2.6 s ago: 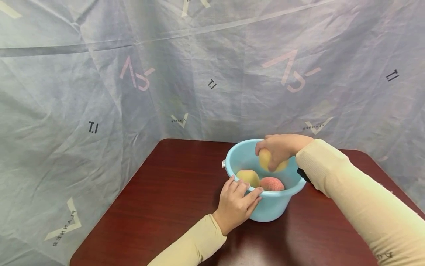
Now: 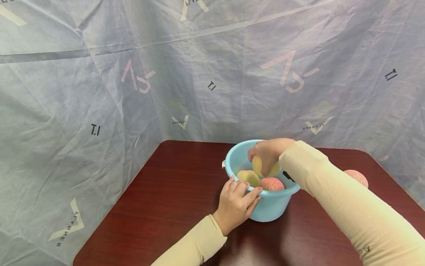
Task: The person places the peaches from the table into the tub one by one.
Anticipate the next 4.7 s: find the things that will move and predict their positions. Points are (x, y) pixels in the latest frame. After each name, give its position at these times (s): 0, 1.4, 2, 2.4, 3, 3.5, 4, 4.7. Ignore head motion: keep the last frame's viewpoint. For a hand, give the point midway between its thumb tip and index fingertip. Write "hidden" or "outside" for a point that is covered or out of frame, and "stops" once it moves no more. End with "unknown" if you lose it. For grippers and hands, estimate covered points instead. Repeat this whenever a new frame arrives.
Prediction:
yellow peach with pink blush: (265, 166) (274, 182) stops
right hand: (260, 168) (275, 164) (278, 164) (280, 166) (285, 170) (296, 173) (309, 178) (309, 191)

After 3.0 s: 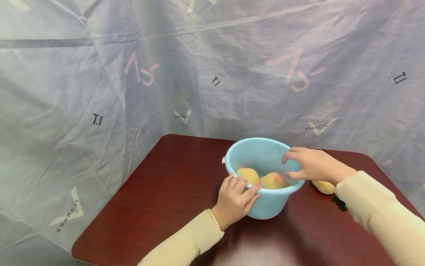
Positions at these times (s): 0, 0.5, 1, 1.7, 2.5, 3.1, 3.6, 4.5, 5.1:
yellow peach with red tip: (325, 185) (325, 185) (325, 185) (325, 185) (325, 185) (325, 185) (322, 180) (318, 194) (315, 196)
right hand: (287, 170) (297, 173) (310, 179) (309, 192) (314, 187) (321, 180) (323, 182) (314, 189) (312, 195)

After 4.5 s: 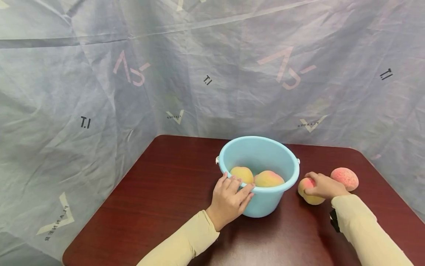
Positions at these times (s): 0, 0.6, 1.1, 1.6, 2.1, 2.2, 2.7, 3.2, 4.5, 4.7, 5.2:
yellow peach with red tip: (311, 191) (310, 193) (308, 186) (312, 180) (319, 181) (321, 179) (324, 170) (327, 162) (299, 151) (293, 151) (271, 149)
right hand: (307, 186) (305, 191) (303, 184) (306, 180) (315, 179) (317, 178) (319, 169) (320, 161) (291, 150) (286, 149) (265, 148)

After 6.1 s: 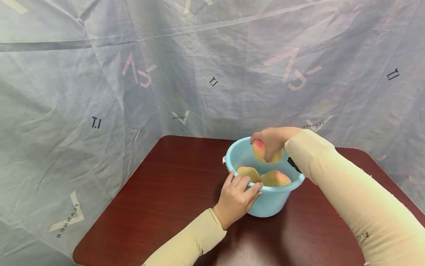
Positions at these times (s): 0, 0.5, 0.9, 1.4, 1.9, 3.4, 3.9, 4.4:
yellow peach with red tip: (267, 151) (266, 158) (263, 160) (251, 176) stops
right hand: (260, 152) (259, 157) (257, 154) (265, 151) (273, 150) (311, 179) (307, 190) (299, 201)

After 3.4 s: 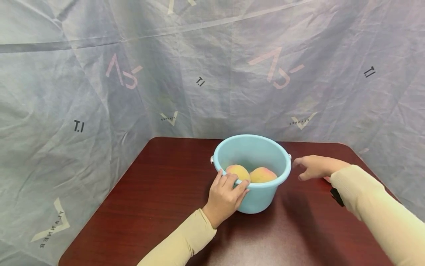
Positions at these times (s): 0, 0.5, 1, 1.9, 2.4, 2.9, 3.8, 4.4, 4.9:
speckled pink peach: (335, 170) (335, 170) (335, 170) (335, 170) (335, 170) (335, 170) (332, 172) (331, 173) (330, 181)
right hand: (295, 175) (292, 185) (285, 196) (334, 195) (337, 185) (337, 175) (335, 175) (330, 175) unknown

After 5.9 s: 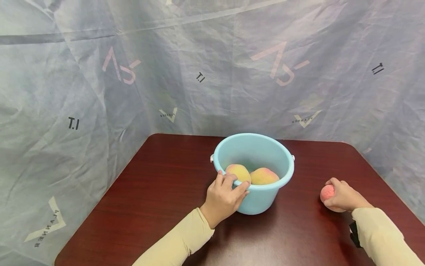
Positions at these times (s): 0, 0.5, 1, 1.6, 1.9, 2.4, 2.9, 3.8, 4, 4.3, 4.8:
speckled pink peach: (333, 197) (335, 194) (331, 190) (327, 184) (325, 180) (324, 171) (308, 154) (257, 140) (253, 156) stops
light blue plastic tub: (253, 174) (253, 174) (253, 174) (253, 174) (254, 174) (253, 175) (253, 174) (253, 174) (253, 174) (253, 173) (254, 159)
left hand: (249, 187) (250, 186) (250, 186) (250, 186) (250, 186) (250, 186) (250, 187) (250, 186) (250, 186) (251, 184) (254, 166)
right hand: (328, 195) (330, 192) (327, 190) (321, 184) (320, 179) (317, 170) (301, 154) (256, 140) (255, 139) (259, 143) (267, 149)

